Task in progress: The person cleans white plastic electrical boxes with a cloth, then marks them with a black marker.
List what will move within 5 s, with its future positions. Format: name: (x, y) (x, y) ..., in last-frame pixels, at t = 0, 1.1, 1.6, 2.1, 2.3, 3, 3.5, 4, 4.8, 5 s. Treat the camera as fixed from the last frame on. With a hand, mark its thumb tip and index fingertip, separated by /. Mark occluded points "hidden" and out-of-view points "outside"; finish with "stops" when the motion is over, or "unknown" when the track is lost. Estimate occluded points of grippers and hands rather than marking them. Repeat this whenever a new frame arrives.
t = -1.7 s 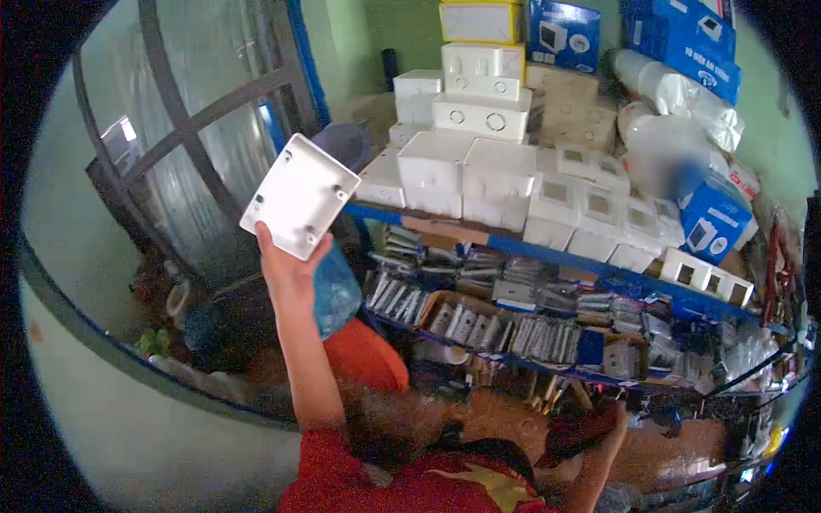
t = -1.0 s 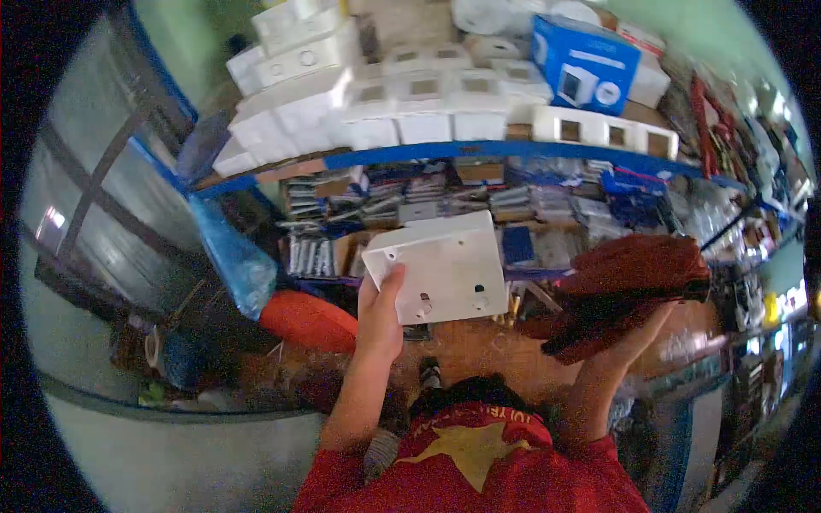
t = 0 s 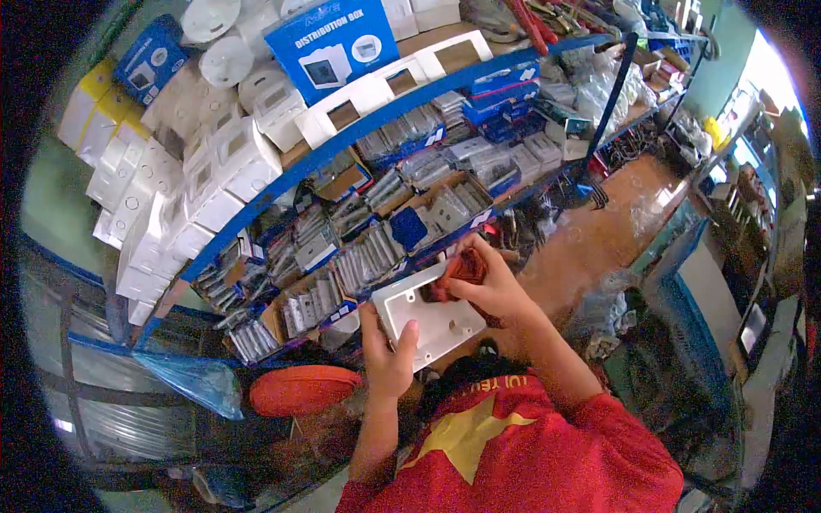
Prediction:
white rectangular open electrical box: (428, 315) (453, 317) (433, 312) (443, 311) (440, 300) (436, 291) (432, 312) (429, 288) (436, 303) (431, 305)
dark red cloth: (462, 272) (522, 266) (492, 294) (478, 308) (490, 268) (466, 307) (471, 309) (463, 293) (476, 311) (488, 300)
left hand: (410, 321)/(388, 299) (424, 321)/(405, 301) (410, 325)/(387, 306) (450, 341)/(407, 319) (443, 339)/(405, 319) (423, 308)/(397, 286) (388, 319)/(419, 260) (400, 324)/(403, 258) (411, 326)/(422, 286) (401, 322)/(413, 289)
right hand: (444, 283)/(454, 256) (547, 234)/(537, 218) (489, 288)/(500, 257) (464, 280)/(466, 270) (468, 264)/(473, 254) (460, 294)/(476, 269) (463, 288)/(471, 279) (477, 305)/(470, 281) (487, 329)/(473, 305) (492, 314)/(481, 282)

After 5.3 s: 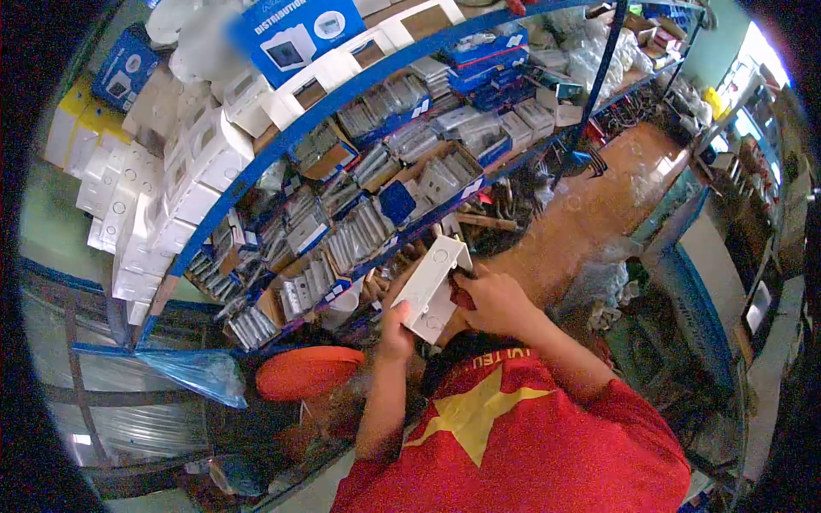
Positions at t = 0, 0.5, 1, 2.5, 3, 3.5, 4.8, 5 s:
white rectangular open electrical box: (431, 289) (408, 258) (412, 252) (421, 282) (422, 289) (432, 280) (412, 295) (381, 273)
dark red cloth: (462, 291) (466, 271) (436, 285) (447, 298) (436, 326) (439, 338) (438, 300) (427, 325)
left hand: (401, 304)/(418, 266) (359, 269)/(388, 250) (389, 282)/(395, 245) (400, 312)/(414, 273) (388, 316)/(399, 285) (392, 310)/(414, 285) (363, 316)/(389, 276) (325, 300)/(351, 269)
right hand: (471, 305)/(461, 284) (465, 285)/(452, 246) (421, 331)/(412, 306) (449, 267)/(430, 258) (424, 290)/(408, 296) (416, 332)/(403, 314) (426, 317)/(411, 292) (432, 321)/(420, 303)

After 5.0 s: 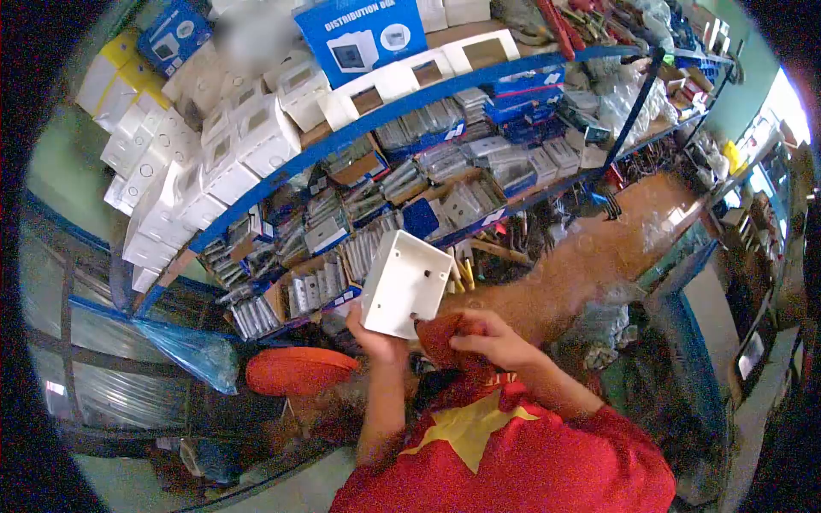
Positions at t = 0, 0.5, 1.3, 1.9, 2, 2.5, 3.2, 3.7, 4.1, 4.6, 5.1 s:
white rectangular open electrical box: (407, 285) (438, 304) (440, 296) (364, 312) (326, 336) (116, 320) (122, 262) (124, 262) (124, 260) (130, 263) (130, 263)
white square lidded junction box: (140, 224) (140, 224) (140, 224) (140, 224) (140, 224) (140, 224) (140, 224) (140, 224) (140, 224) (146, 230) (112, 243)
dark red cloth: (446, 340) (465, 268) (466, 316) (477, 278) (477, 271) (418, 281) (363, 317) (387, 312) (379, 321) (399, 330) (430, 322)
left hand: (348, 303)/(377, 277) (392, 308)/(417, 289) (425, 318)/(420, 303) (337, 334)/(347, 319) (291, 360)/(307, 332) (135, 333)/(106, 321) (131, 278)/(115, 254) (130, 278)/(118, 268) (130, 278)/(118, 269) (143, 255)/(124, 221) (109, 281)/(96, 251)
right hand: (452, 337)/(441, 319) (455, 277)/(454, 235) (454, 279)/(457, 260) (475, 257)/(471, 242) (473, 253)/(470, 235) (416, 258)/(414, 252) (369, 281)/(366, 285) (395, 288)/(395, 275) (384, 297)/(386, 282) (411, 310)/(410, 301) (447, 299)/(447, 287)

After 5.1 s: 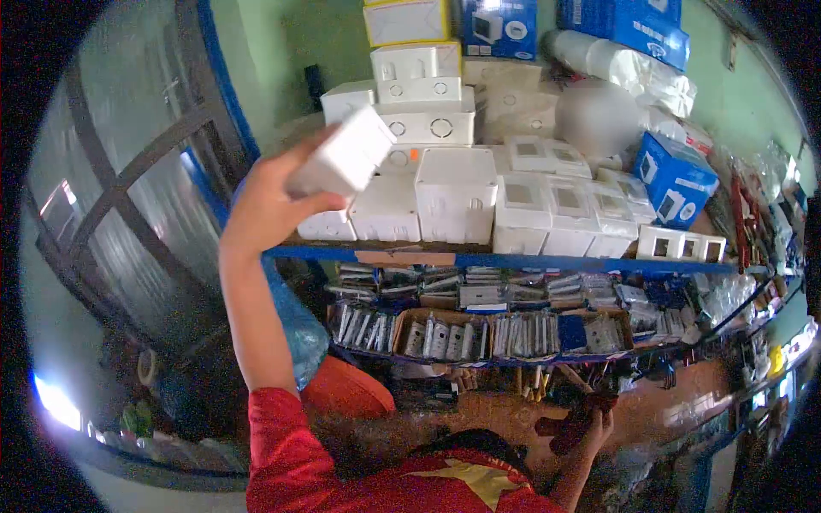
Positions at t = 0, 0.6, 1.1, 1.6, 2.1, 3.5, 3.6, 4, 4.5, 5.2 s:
white square lidded junction box: (344, 156) (518, 339) (632, 371) (632, 392) (607, 394) (596, 385) (592, 383) (564, 376) (535, 364) (523, 347)
dark red cloth: (573, 423) (644, 366) (673, 386) (661, 401) (668, 379) (646, 375) (645, 374) (648, 366) (603, 362) (618, 329)
left hand: (340, 206)/(335, 147) (477, 372)/(486, 295) (642, 388)/(617, 333) (648, 401)/(631, 360) (608, 393)/(598, 368) (610, 407)/(581, 365) (607, 410)/(579, 365) (579, 406)/(548, 363) (550, 402)/(515, 358) (534, 371)/(503, 329)
right hand: (599, 410)/(601, 401) (654, 378)/(654, 345) (664, 408)/(674, 350) (664, 377)/(663, 360) (684, 360)/(685, 342) (636, 373)/(641, 363) (634, 370)/(640, 362) (613, 369)/(619, 357) (587, 351)/(594, 342) (570, 341)/(573, 325)

